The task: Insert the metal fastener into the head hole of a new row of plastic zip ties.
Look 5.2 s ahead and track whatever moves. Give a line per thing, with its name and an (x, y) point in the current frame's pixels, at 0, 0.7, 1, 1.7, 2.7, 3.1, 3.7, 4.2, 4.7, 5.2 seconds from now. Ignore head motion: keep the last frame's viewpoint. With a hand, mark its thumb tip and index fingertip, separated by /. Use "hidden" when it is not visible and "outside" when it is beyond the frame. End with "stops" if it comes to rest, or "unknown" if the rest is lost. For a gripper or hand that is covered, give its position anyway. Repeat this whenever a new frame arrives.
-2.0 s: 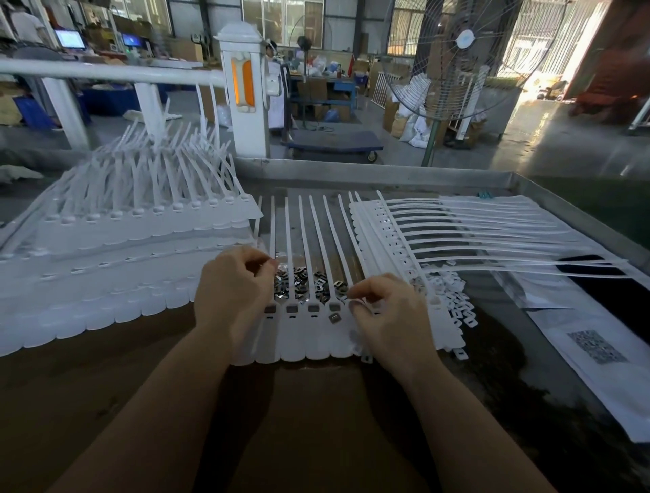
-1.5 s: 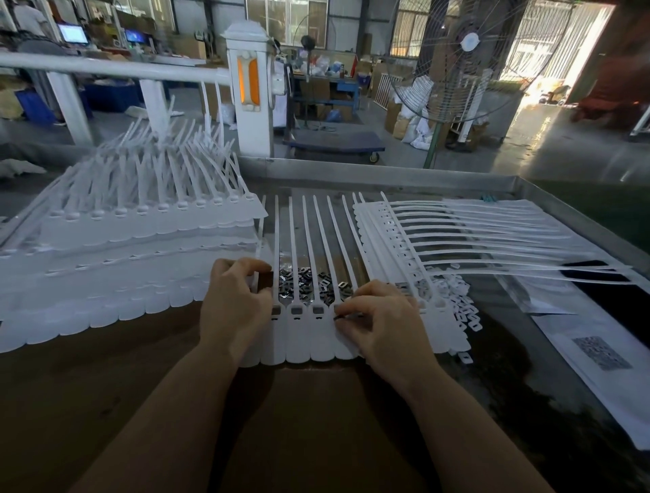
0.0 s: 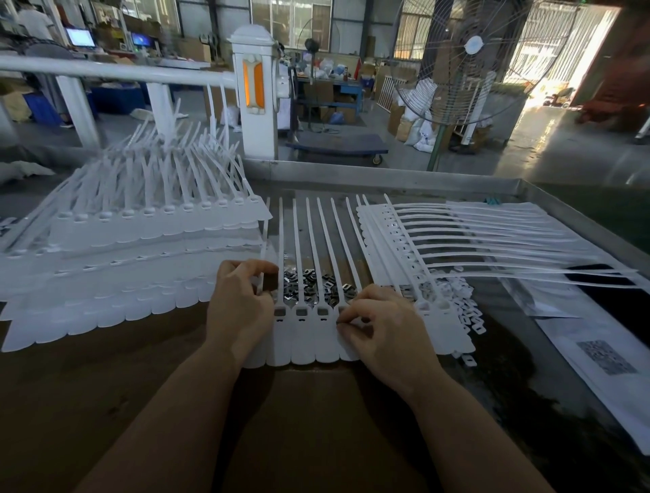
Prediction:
row of white plastic zip ties: (352, 309) (352, 309) (351, 309) (351, 309) (351, 309) (349, 309) (338, 306) (324, 304) stops
small metal fastener: (339, 322) (330, 326) (330, 331) (326, 344) (321, 356) (333, 326) (345, 308) hidden hidden hidden
left hand: (268, 284)/(279, 262) (268, 285)/(276, 261) (269, 283)/(277, 260) (268, 283)/(276, 260) (268, 283)/(275, 258) (269, 281)/(266, 256) (279, 282)/(274, 253) (266, 280)/(262, 252) stops
right hand: (335, 322)/(335, 320) (325, 329)/(321, 320) (324, 330)/(325, 328) (312, 353)/(327, 342) (312, 363)/(316, 351) (328, 331)/(334, 328) (340, 314)/(342, 310) (385, 283)/(378, 268) (374, 295)/(373, 294) (375, 297)/(369, 289)

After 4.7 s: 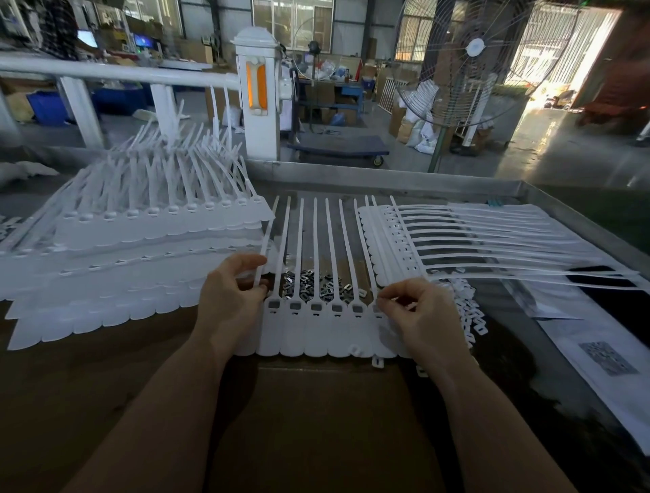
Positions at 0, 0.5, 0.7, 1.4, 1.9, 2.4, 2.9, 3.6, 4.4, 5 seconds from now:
left hand: (267, 281)/(267, 255) (266, 280)/(266, 255) (266, 280)/(266, 255) (267, 279)/(267, 255) (268, 280)/(268, 256) (272, 278)/(275, 261) (287, 274)/(289, 265) (309, 274)/(315, 269) (304, 269)/(302, 266) (345, 284)/(347, 280)
right hand: (377, 295)/(375, 294) (377, 298)/(372, 289) (380, 295)/(375, 291) (379, 296)/(377, 299) (386, 294)/(380, 291) (381, 302)/(371, 298) (376, 303)/(366, 301) (373, 302)/(364, 301) (369, 302)/(360, 300) (371, 298)/(362, 293)

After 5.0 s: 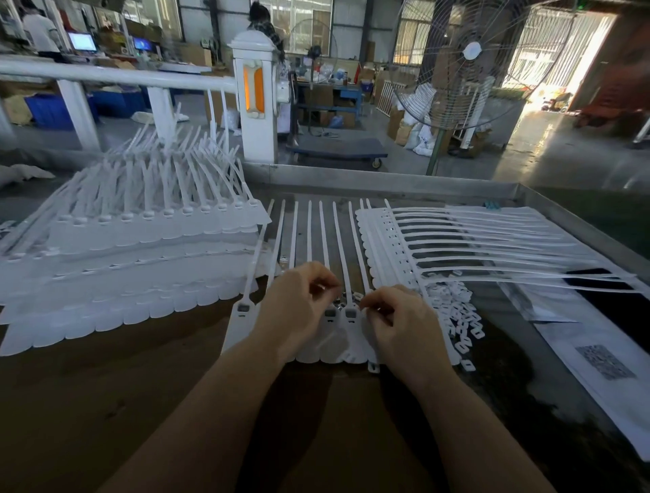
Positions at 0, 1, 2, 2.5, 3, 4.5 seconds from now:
small metal fastener: (336, 288) (342, 297) (336, 300) stops
left hand: (341, 289)/(343, 285) (341, 300)/(346, 293) (335, 303)/(339, 297) stops
right hand: (368, 303)/(358, 298) (388, 288)/(385, 290) (390, 298)/(390, 303) (400, 285)/(383, 275) (398, 285)/(384, 282) (388, 293)/(385, 292)

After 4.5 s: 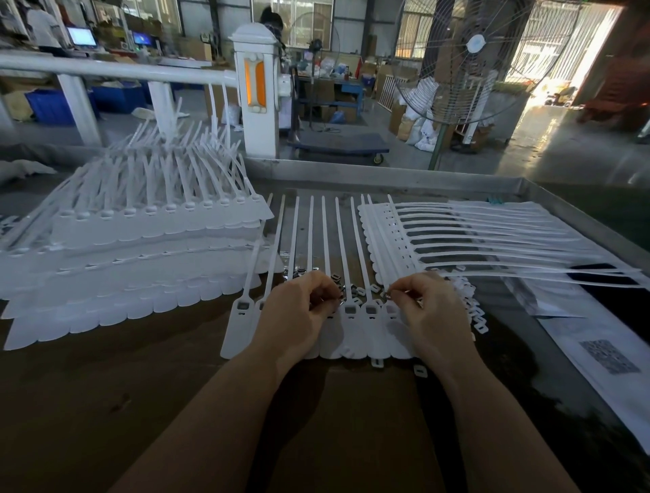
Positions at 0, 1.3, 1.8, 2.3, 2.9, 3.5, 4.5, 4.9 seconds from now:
small metal fastener: (339, 294) (345, 293) (353, 296) (404, 287) hidden hidden hidden hidden
left hand: (337, 298)/(342, 290) (346, 296)/(349, 288) (354, 298)/(354, 285) (332, 298)/(338, 288) (328, 296)/(333, 286) (328, 295)/(332, 284) (330, 279)/(332, 268) (332, 278)/(330, 268)
right hand: (391, 287)/(387, 286) (359, 304)/(358, 294) (357, 303)/(354, 294) (406, 283)/(403, 281) (413, 300)/(405, 299) (409, 299)/(405, 296) (384, 299)/(378, 295) (384, 298)/(377, 295)

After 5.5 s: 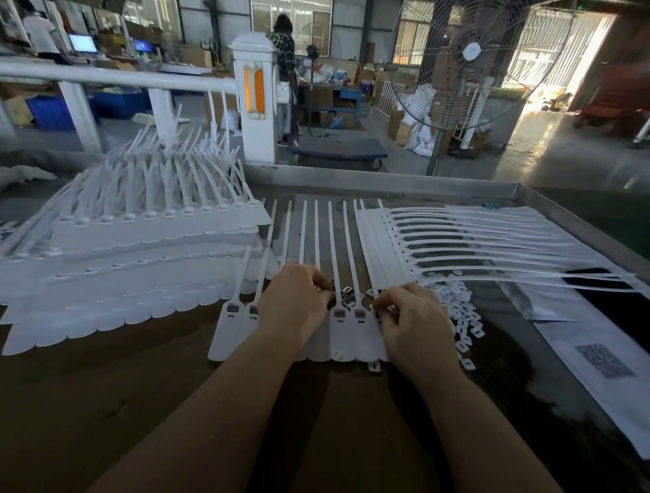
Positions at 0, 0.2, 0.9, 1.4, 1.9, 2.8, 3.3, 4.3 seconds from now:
small metal fastener: hidden (331, 284) (356, 299) (359, 297) (359, 297) (401, 290) (414, 305) (414, 310)
left hand: (333, 287)/(332, 286) (331, 279)/(330, 280) (353, 301)/(352, 297) (355, 305)/(356, 302) (356, 308)/(361, 307) (359, 313)/(350, 281) (350, 309)/(336, 277) (352, 310)/(336, 279)
right hand: (379, 300)/(374, 297) (379, 300)/(374, 296) (354, 299)/(352, 302) (359, 298)/(351, 294) (358, 295)/(352, 300) (406, 283)/(403, 279) (418, 295)/(413, 298) (434, 309)/(412, 303)

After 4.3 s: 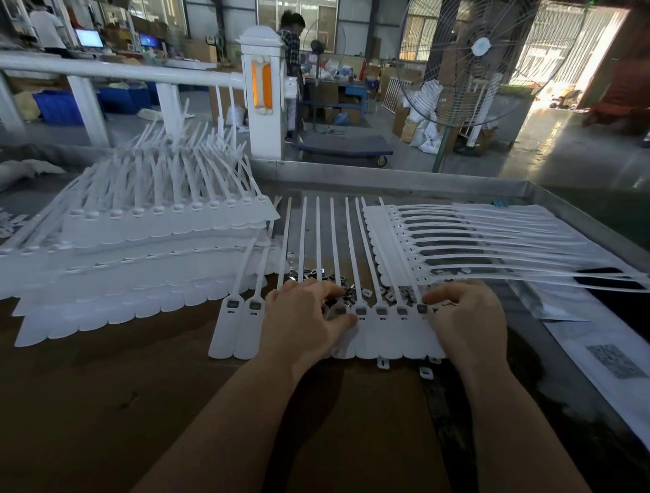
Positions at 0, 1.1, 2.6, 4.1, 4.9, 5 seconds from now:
right hand: (442, 307)/(420, 301) (443, 309)/(417, 310) (422, 304)/(418, 307) (443, 313)/(417, 311) stops

